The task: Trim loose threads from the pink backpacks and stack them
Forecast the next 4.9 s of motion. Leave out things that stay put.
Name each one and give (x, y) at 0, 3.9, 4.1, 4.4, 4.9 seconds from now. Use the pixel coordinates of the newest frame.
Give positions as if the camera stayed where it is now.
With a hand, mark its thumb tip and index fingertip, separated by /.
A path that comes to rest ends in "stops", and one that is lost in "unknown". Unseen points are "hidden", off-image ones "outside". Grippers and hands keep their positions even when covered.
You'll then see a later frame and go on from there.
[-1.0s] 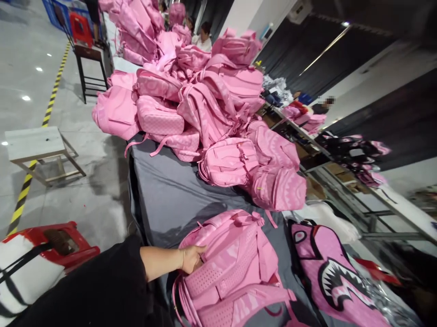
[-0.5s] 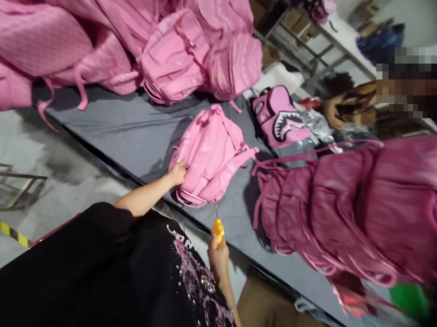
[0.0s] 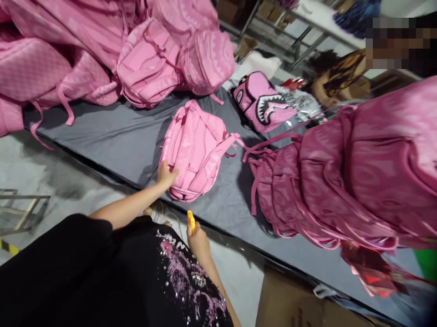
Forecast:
pink patterned backpack: (193, 152) (212, 138) (208, 135) (206, 133) (216, 131)
yellow air blow gun: (191, 221) (225, 174) (218, 185) (206, 203) (201, 175)
left hand: (181, 174)/(178, 165) (220, 139)/(209, 142) (209, 127)/(198, 131) (204, 117)/(191, 124) (215, 120)/(199, 126)
right hand: (189, 228)/(190, 229) (222, 174)/(222, 177) (224, 159)/(226, 163) (206, 201)/(207, 214) (206, 173)/(197, 177)

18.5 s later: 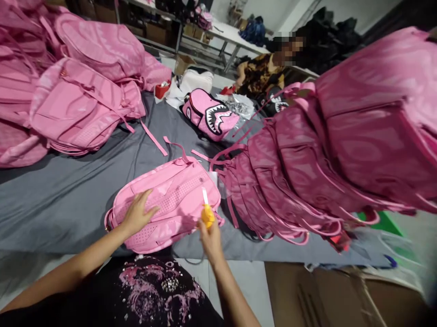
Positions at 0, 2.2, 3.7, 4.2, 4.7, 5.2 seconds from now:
pink patterned backpack: (166, 204) (164, 159) (163, 135) stops
yellow air blow gun: (208, 216) (159, 151) (157, 139) stops
pink shark-mouth backpack with black trim: (212, 115) (212, 115) (197, 112) (168, 101) stops
translucent white wrapping sheet: (214, 178) (198, 124) (166, 124) (166, 124) (165, 125) (158, 125)
translucent white wrapping sheet: hidden hidden (167, 105) (167, 105) (167, 100) (150, 101)
left hand: (159, 207)/(154, 189) (162, 135)/(165, 141) (158, 127)/(159, 130) stops
right hand: (198, 220)/(200, 214) (202, 131)/(201, 133) (205, 127)/(204, 125) (182, 126)/(187, 120) (178, 107)/(177, 107) (168, 104)/(170, 109)

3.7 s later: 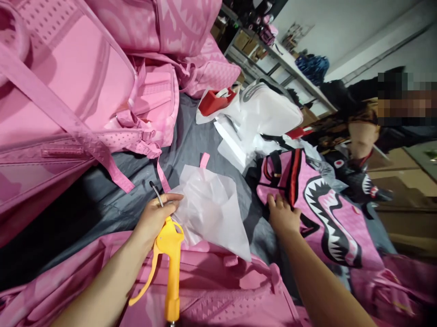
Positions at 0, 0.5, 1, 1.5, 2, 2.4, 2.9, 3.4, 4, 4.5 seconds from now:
translucent white wrapping sheet: (210, 211) (210, 209) (205, 209) (184, 200) (182, 207) (186, 210) (185, 209) (186, 209) (188, 212) hidden
translucent white wrapping sheet: (232, 154) (232, 154) (239, 144) (199, 159) (207, 184) (221, 185) (222, 184) (217, 184) (209, 177) (209, 187)
left hand: (182, 205)/(180, 199) (182, 206)/(182, 200) (179, 205)/(180, 200) (181, 204)/(182, 197) (178, 195)/(177, 189) (179, 197)/(178, 192) (182, 197)/(178, 192) (181, 197)/(178, 192) (178, 193)/(178, 185) (178, 192)/(176, 178)
right hand: (274, 206)/(266, 194) (226, 183)/(236, 171) (241, 155)/(235, 150) (244, 164)/(241, 174) (212, 185)/(212, 187) (224, 175)/(221, 176) (222, 174)/(223, 163) (216, 167)/(218, 163) (186, 185)/(180, 184) (180, 200)/(177, 195)

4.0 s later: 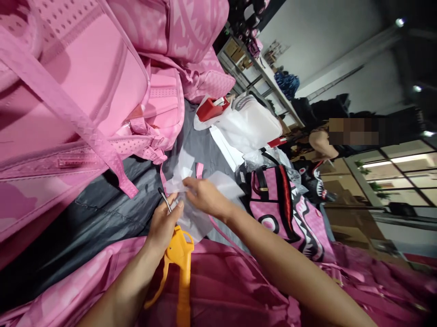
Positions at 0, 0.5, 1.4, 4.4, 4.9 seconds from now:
yellow air blow gun: (180, 250) (181, 253) (180, 252) outside hidden
translucent white wrapping sheet: (222, 189) (220, 198) hidden hidden hidden
bunch of white paper strips: (182, 171) (186, 175) hidden (210, 159) (225, 157)
left hand: (185, 200)/(180, 190) (186, 199)/(180, 184) (189, 203)/(190, 197) (147, 214)/(156, 222) (184, 175)/(166, 161)
right hand: (189, 191)/(183, 189) (183, 205)/(179, 200) unknown

